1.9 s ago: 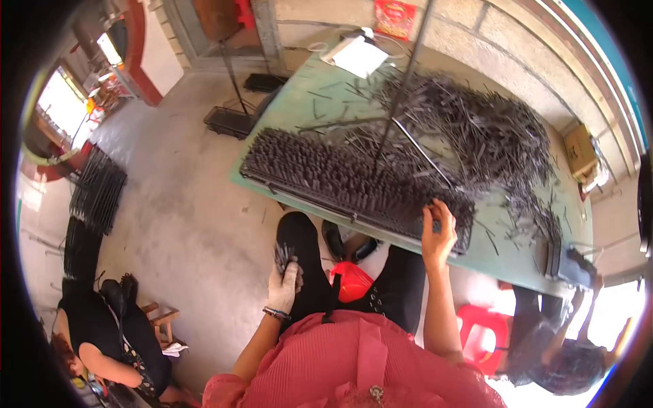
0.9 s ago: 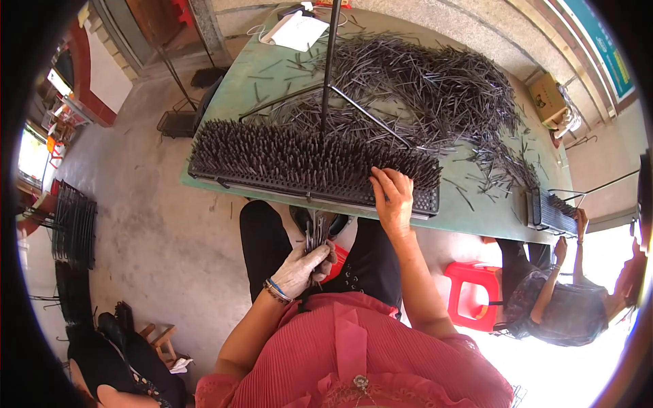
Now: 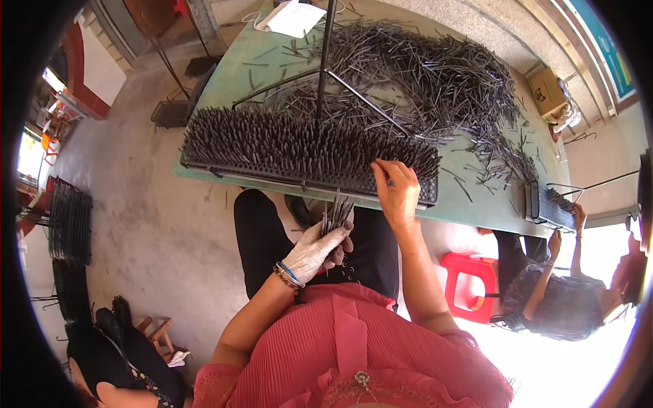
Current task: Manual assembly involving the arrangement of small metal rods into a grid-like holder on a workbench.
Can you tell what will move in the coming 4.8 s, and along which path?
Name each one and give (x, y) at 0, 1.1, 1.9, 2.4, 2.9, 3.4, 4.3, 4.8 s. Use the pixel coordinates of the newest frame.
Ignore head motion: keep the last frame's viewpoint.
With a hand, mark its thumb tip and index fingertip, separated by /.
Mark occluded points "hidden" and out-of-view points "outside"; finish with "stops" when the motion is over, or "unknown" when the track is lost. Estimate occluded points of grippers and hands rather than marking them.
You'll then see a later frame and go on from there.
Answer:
bundle of thin dark metal rods: (335, 220) (352, 204) (352, 203) (358, 207) (364, 210) stops
left hand: (343, 229)/(348, 230) (359, 211)/(365, 214) (358, 214)/(364, 214) (363, 217)/(371, 218) (372, 222)/(379, 220) (373, 220)/(379, 220) unknown
right hand: (376, 167)/(379, 163) (405, 163)/(406, 157) (398, 168)/(399, 160) (398, 171)/(400, 160) (376, 199)/(376, 206) (422, 166)/(421, 162) (408, 174)/(410, 166) (400, 174)/(404, 164)

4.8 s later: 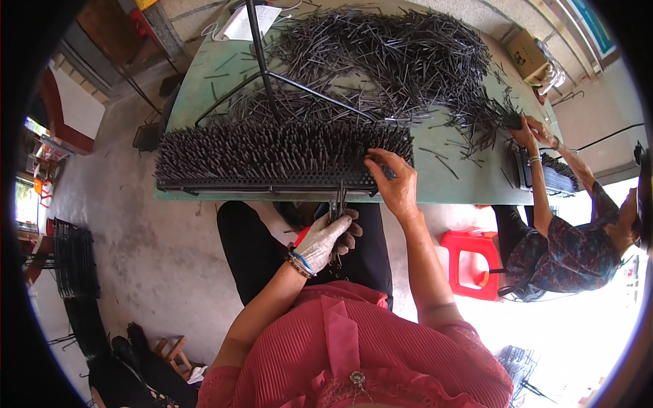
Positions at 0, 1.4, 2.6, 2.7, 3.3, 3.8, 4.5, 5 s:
left hand: (346, 218)/(355, 218) (346, 217)/(353, 215) (336, 213)/(346, 215) (336, 214)/(346, 217) (334, 213)/(347, 215) (341, 216)/(351, 219) stops
right hand: (369, 163)/(372, 151) (375, 155)/(376, 143) (355, 156)/(359, 137) (355, 156)/(359, 138) (348, 165)/(349, 153) (344, 190)/(342, 194) (361, 155)/(363, 148) (353, 164)/(354, 150)

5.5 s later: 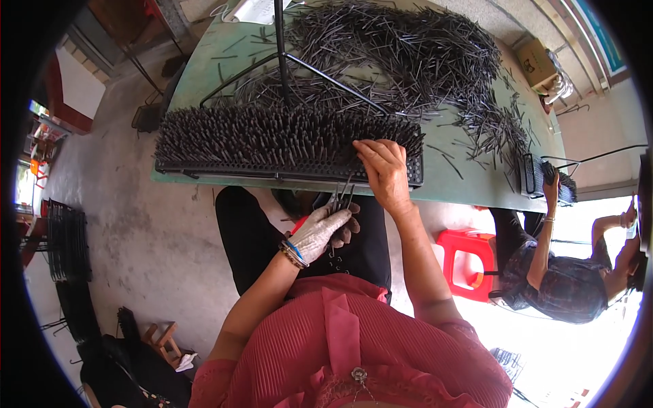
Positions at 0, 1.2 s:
bundle of thin dark metal rods: (340, 203) (373, 197)
left hand: (347, 211)/(356, 211) (379, 200)/(384, 207)
right hand: (362, 157)/(359, 143) (428, 156)/(431, 147)

